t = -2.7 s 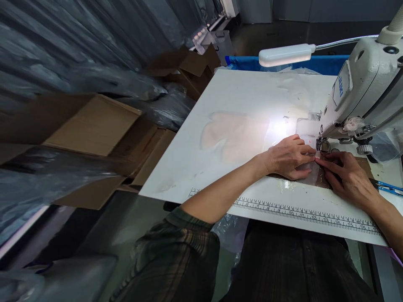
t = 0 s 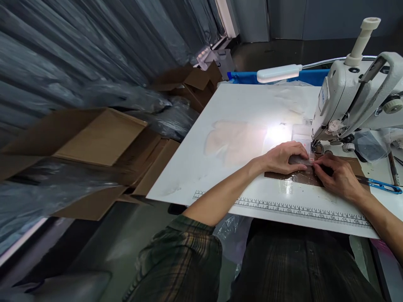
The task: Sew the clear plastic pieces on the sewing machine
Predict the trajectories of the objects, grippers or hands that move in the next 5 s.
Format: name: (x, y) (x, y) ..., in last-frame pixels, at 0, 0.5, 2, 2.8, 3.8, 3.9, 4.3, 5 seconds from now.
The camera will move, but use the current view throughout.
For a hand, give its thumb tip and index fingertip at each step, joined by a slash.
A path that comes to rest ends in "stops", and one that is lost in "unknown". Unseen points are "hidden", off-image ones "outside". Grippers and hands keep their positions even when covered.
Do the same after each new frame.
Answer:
clear plastic piece: (303, 158) (305, 153) (300, 150) (299, 144) (295, 121) (293, 117) (284, 104) hidden
left hand: (306, 167)/(308, 163) (308, 162)/(307, 164) (304, 168)/(306, 160) (305, 165)/(309, 152) (307, 115)/(301, 119) unknown
right hand: (315, 165)/(311, 167) (330, 156)/(324, 157) (318, 165)/(310, 157) (325, 143)/(327, 154) (322, 162)/(317, 151) stops

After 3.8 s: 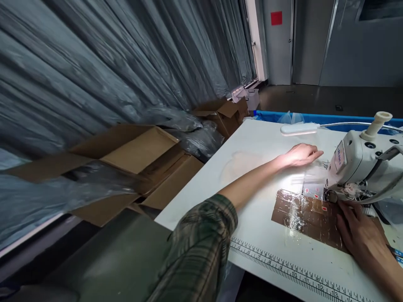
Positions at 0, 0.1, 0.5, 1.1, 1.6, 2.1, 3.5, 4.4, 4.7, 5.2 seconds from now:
clear plastic piece: (310, 163) (307, 159) (300, 144) hidden hidden hidden hidden hidden hidden hidden
clear plastic piece: hidden hidden hidden hidden hidden hidden (264, 180) (340, 257) (333, 226) (342, 232)

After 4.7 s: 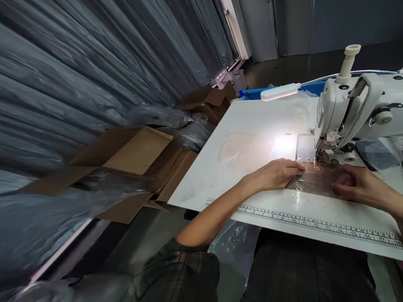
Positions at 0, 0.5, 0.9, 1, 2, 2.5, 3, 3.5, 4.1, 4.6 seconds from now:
clear plastic piece: (323, 180) (330, 182) (302, 174) (303, 176) (301, 174) (302, 175) (303, 175) (303, 177) (302, 176) (307, 177)
left hand: (299, 177)/(305, 179) (310, 192)/(309, 186) (303, 183)/(299, 160) (302, 183)/(299, 162) (294, 162)/(291, 154) (295, 164)/(291, 153) (295, 167)/(293, 155) (294, 168)/(293, 156) (294, 167)/(293, 155) (307, 168)/(304, 168)
right hand: (331, 183)/(330, 178) (335, 182)/(341, 176) (309, 172)/(307, 169) (315, 174)/(311, 169) (328, 178)/(314, 174) (326, 179)/(314, 173) (327, 177)/(316, 173) (329, 186)/(317, 184) (330, 183)/(317, 179) (329, 185)/(315, 184)

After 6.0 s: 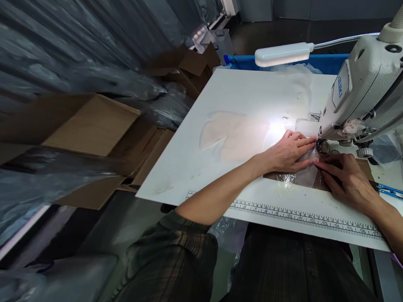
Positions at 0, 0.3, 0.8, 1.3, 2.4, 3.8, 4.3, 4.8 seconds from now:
clear plastic piece: (303, 169) (304, 168) (305, 168) (304, 168) (306, 167) (309, 159) stops
left hand: (312, 160)/(318, 147) (313, 161)/(316, 148) (313, 161)/(318, 148) (313, 161)/(317, 147) (312, 167)/(312, 155) (306, 169)/(309, 171) (307, 171)/(310, 171) (306, 173)/(309, 173)
right hand: (324, 172)/(312, 164) (324, 172)/(311, 164) (324, 172)/(312, 164) (324, 172)/(312, 163) (325, 171)/(315, 160) (333, 162)/(325, 159) (328, 166)/(315, 159) (327, 167)/(315, 161)

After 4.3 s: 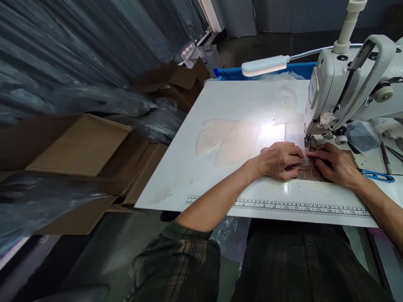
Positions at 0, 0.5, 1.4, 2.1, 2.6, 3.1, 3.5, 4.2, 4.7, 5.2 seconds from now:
clear plastic piece: (299, 154) (299, 153) (295, 146) (295, 143) (294, 139) (294, 138) (293, 134) (293, 133) (289, 113) (277, 97)
left hand: (298, 165)/(301, 165) (298, 167)/(300, 167) (297, 164)/(302, 157) (299, 163)/(301, 150) (300, 163)/(301, 146) (301, 161)/(302, 144) (298, 156)/(305, 125) (300, 155)/(306, 126) (297, 104)/(294, 108) (283, 93)/(285, 88)
right hand: (316, 158)/(305, 154) (316, 160)/(305, 156) (313, 160)/(305, 153) (312, 157)/(304, 150) (323, 146)/(330, 155) (319, 150)/(320, 150) (323, 150)/(318, 147) (323, 151)/(317, 147) (322, 152)/(316, 153) (320, 154)/(314, 153)

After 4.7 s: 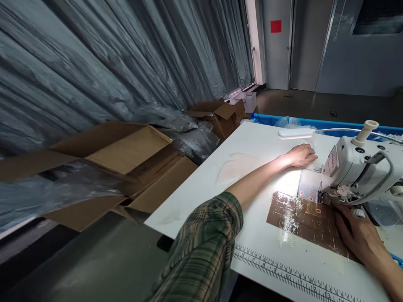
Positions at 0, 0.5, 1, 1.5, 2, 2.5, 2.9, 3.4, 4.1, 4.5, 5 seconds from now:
clear plastic piece: (307, 162) (298, 147) hidden hidden hidden hidden hidden hidden hidden hidden hidden
clear plastic piece: hidden hidden hidden hidden hidden (260, 178) (260, 179) (316, 248) (314, 224) (321, 226) (323, 226)
left hand: (316, 156)/(312, 159) (304, 145)/(306, 140) (291, 153)/(288, 153) (289, 149)/(288, 143) (266, 181)/(257, 184) (258, 179)/(253, 185) (259, 175)/(256, 178) (309, 230)/(305, 233) (308, 198)/(306, 198) (307, 185)/(307, 197) (305, 183)/(306, 198)
right hand: (338, 213)/(331, 211) (336, 215)/(329, 210) (337, 214)/(329, 202) (338, 215)/(330, 203) (336, 218)/(331, 205) (338, 215)/(335, 206) (337, 214)/(332, 207) (326, 271)/(327, 270) (329, 223)/(326, 222) (339, 217)/(335, 220) (343, 215)/(340, 218)

